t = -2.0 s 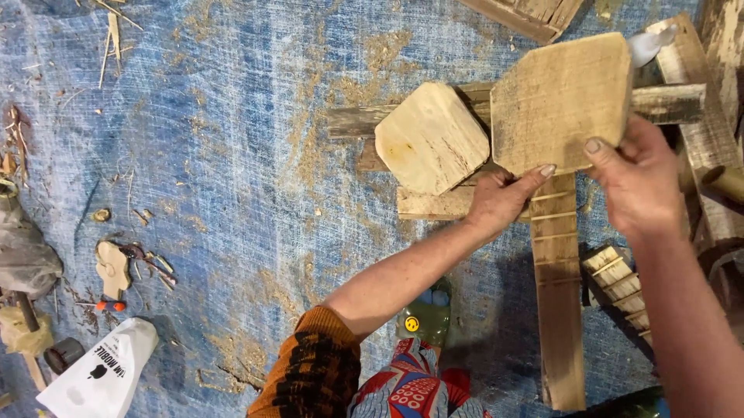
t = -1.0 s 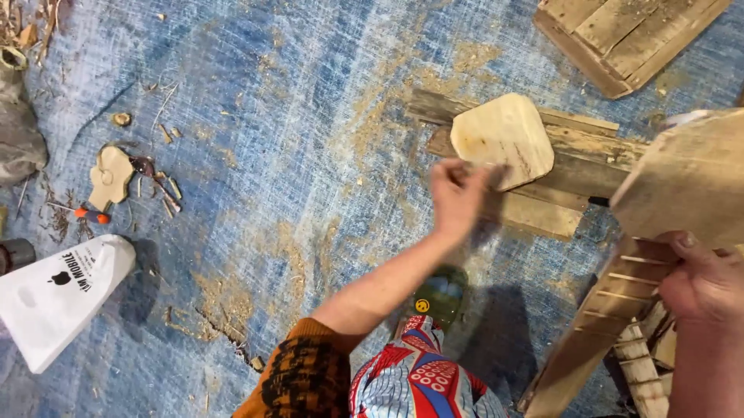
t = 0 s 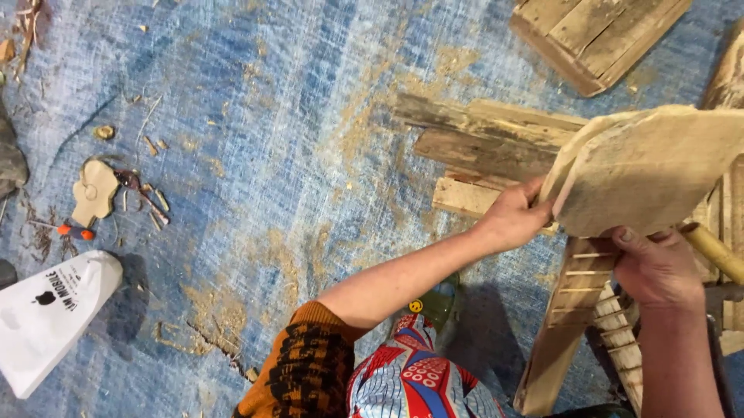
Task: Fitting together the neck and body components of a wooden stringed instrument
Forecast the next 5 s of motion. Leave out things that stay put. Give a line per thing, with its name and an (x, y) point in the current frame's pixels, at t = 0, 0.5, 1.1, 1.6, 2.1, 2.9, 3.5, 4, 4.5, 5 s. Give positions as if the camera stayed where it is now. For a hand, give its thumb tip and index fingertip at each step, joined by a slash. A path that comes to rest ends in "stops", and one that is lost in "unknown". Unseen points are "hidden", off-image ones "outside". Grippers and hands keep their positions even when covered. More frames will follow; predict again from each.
tan octagonal wooden plate: (646, 172) (642, 174) (630, 171) (632, 169) (616, 164) (611, 173) (517, 200) (556, 211) (583, 179) (600, 179)
pale octagonal wooden plate: (593, 137) (607, 123) (605, 114) (601, 113) (635, 97) (633, 105) (569, 173) (609, 169) (621, 108) (617, 113)
fretted wooden instrument neck: (565, 319) (568, 325) (573, 326) (576, 325) (580, 320) (583, 320) (579, 380) (588, 373) (573, 326) (569, 329)
left hand: (553, 206)/(562, 178) (553, 205)/(568, 183) (547, 194)/(563, 185) (573, 236)/(572, 176) (584, 217)/(565, 178) (581, 227)/(562, 184) (495, 237)/(516, 218) (531, 245)/(557, 218) (556, 234)/(559, 203) (572, 234)/(564, 200)
right hand: (623, 234)/(622, 211) (620, 236)/(618, 219) (613, 234)/(638, 203) (616, 234)/(643, 205) (603, 236)/(647, 218) (600, 240)/(613, 211) (541, 252)/(612, 231) (559, 265)/(632, 242) (582, 243)/(602, 213) (591, 239)/(601, 213)

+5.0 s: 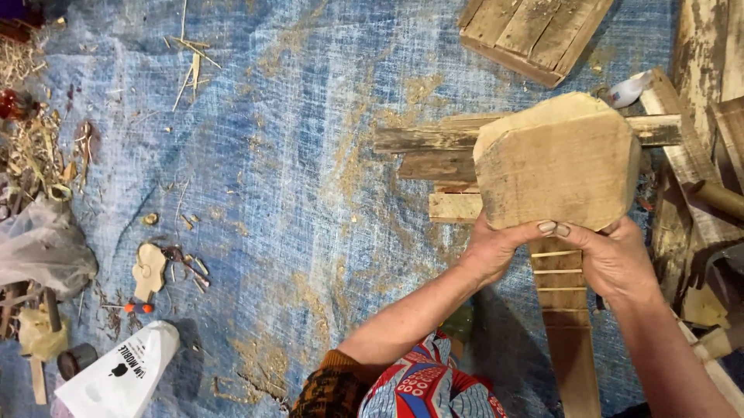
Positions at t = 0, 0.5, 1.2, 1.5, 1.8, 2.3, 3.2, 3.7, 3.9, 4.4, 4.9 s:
tan octagonal wooden plate: (555, 174) (592, 165) (632, 169) (647, 167) (647, 167) (555, 168) (471, 172) (459, 169) (463, 168) (474, 171) (472, 167)
pale octagonal wooden plate: (546, 114) (560, 113) (583, 132) (591, 130) (588, 130) (543, 111) (521, 162) (525, 168) (528, 167) (539, 167) (544, 171)
fretted wooden instrument neck: (566, 325) (577, 325) (592, 328) (597, 325) (595, 324) (560, 314) (525, 334) (522, 310) (524, 311) (531, 310) (521, 305)
left hand: (542, 232)/(531, 200) (569, 238)/(527, 190) (579, 249)/(558, 173) (527, 195)/(531, 160) (532, 200)/(551, 180) (513, 206)/(493, 189) (533, 223)/(492, 199) (497, 212)/(499, 205) (503, 215)/(506, 210) (509, 223)/(512, 209) (522, 226)/(521, 212)
right hand: (564, 232)/(568, 205) (596, 231)/(604, 182) (641, 227)/(633, 196) (647, 224)/(636, 192) (648, 222)/(644, 197) (558, 220)/(568, 192) (506, 216)/(513, 204) (555, 209)/(574, 175) (547, 205)/(559, 167) (566, 195)/(572, 164) (577, 201)/(587, 183)

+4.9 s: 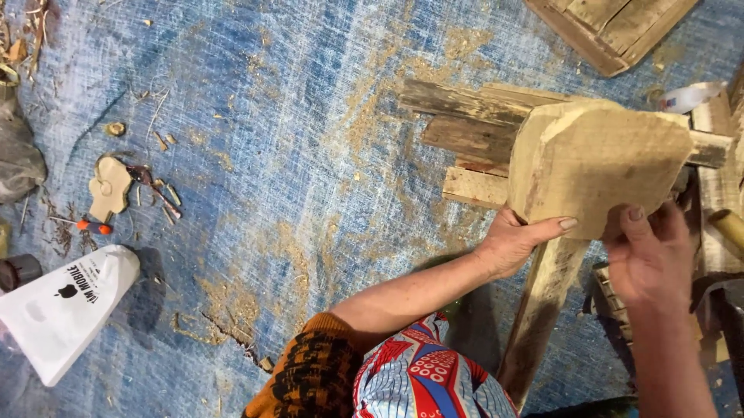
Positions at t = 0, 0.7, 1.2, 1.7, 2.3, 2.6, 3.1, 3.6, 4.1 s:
tan octagonal wooden plate: (525, 151) (550, 134) (571, 156) (596, 159) (566, 163) (554, 163) (552, 165) stops
pale octagonal wooden plate: (607, 174) (605, 187) (636, 195) (645, 194) (650, 193) (641, 187) (628, 187) stops
fretted wooden instrument neck: (541, 308) (541, 316) (549, 317) (546, 304) (546, 312) (546, 320) stops
left hand: (565, 228)/(565, 212) (512, 181)/(551, 175) (530, 194)/(560, 215) (547, 203)/(551, 231) (555, 221)/(566, 209) (552, 215)/(562, 216) (540, 204)/(564, 207) (576, 252)/(578, 216) (573, 246)/(573, 213)
right hand: (635, 215)/(645, 197) (613, 237)/(626, 214) (643, 237)/(640, 218) (645, 239)/(627, 215) (666, 237)/(664, 232) (667, 237)/(657, 243) (650, 235)/(644, 245) (644, 239)/(637, 233) (638, 236)/(666, 217)

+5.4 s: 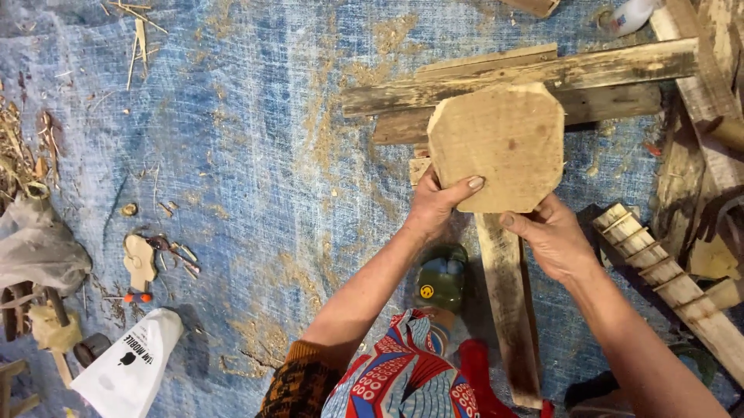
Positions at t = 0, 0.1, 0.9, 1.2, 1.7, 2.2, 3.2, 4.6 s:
tan octagonal wooden plate: hidden hidden hidden hidden (428, 155) (426, 153) (437, 159) (453, 141)
left hand: (481, 184)/(460, 163) (477, 184)/(457, 164) (476, 187)/(450, 168) (478, 185)/(453, 168) (478, 182)/(455, 163) (480, 185)/(455, 164) (487, 194)/(466, 167) (489, 173)/(485, 171)
right hand: (500, 219)/(515, 184) (499, 221)/(517, 188) (483, 220)/(549, 170) (460, 251)/(513, 199) (461, 246)/(512, 196) (470, 249)/(520, 200) (518, 182)/(555, 125) (512, 178)/(531, 162)

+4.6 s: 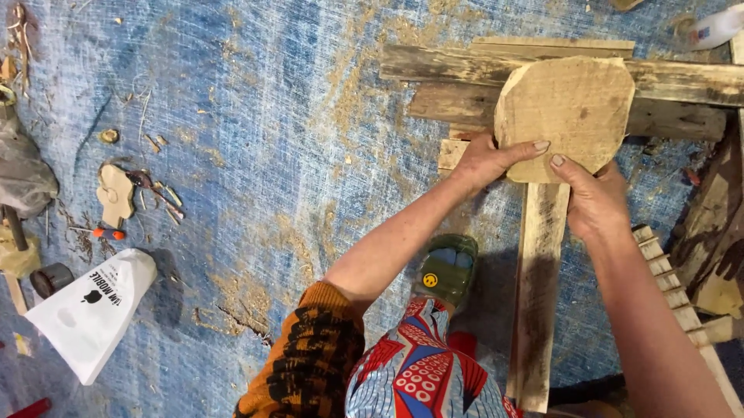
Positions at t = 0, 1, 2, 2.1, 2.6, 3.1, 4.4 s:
tan octagonal wooden plate: (502, 110) (549, 72) (490, 101) (488, 103) (516, 99) (580, 94) (466, 145)
pale octagonal wooden plate: (566, 121) (606, 84) (562, 108) (560, 108) (581, 102) (620, 101) (523, 136)
fretted wooden instrument neck: (537, 284) (535, 269) (534, 273) (533, 272) (531, 305) (550, 314) (501, 293)
left hand: (540, 154)/(528, 150) (573, 131)/(540, 108) (528, 144)/(522, 133) (527, 143)/(521, 131) (549, 143)/(514, 122) (612, 134)/(562, 142) (451, 182)/(453, 171)
right hand: (559, 164)/(579, 150) (607, 148)/(597, 134) (556, 158)/(564, 134) (554, 158)/(569, 131) (516, 176)/(568, 142) (607, 147)/(601, 116) (610, 143)/(636, 103)

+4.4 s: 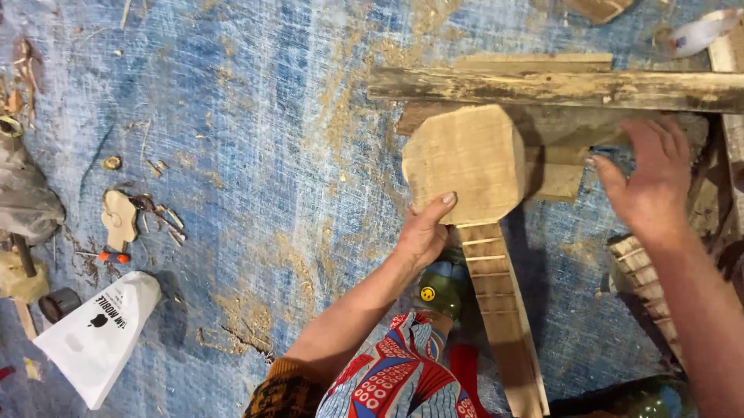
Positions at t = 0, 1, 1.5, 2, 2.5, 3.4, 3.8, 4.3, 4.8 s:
tan octagonal wooden plate: (463, 166) (404, 207) (402, 227) (504, 160) (544, 147) (554, 118) (556, 120) (636, 103) (632, 105)
pale octagonal wooden plate: (517, 157) (464, 195) (459, 220) (444, 154) (480, 137) (488, 128) stops
fretted wooden instrument neck: (502, 311) (473, 314) (474, 329) (520, 311) (538, 304) (541, 274) stops
short dark brown wooden plank: (552, 125) (392, 134) (367, 115) (388, 122) stops
left hand: (450, 202)/(451, 191) (404, 233)/(397, 215) (394, 266)/(388, 250) (493, 189)/(482, 173) (553, 168)/(487, 166) (502, 152)/(499, 151) (506, 170)/(501, 161) (519, 229)/(512, 234) (488, 192)/(487, 198)
right hand: (602, 163)/(624, 125) (442, 155)/(436, 159) (387, 185)/(381, 157) (516, 223)/(529, 204) (539, 213)/(572, 191) (610, 153)/(611, 140) (609, 151)/(622, 128) (676, 143)/(666, 139) (506, 283)/(566, 248)

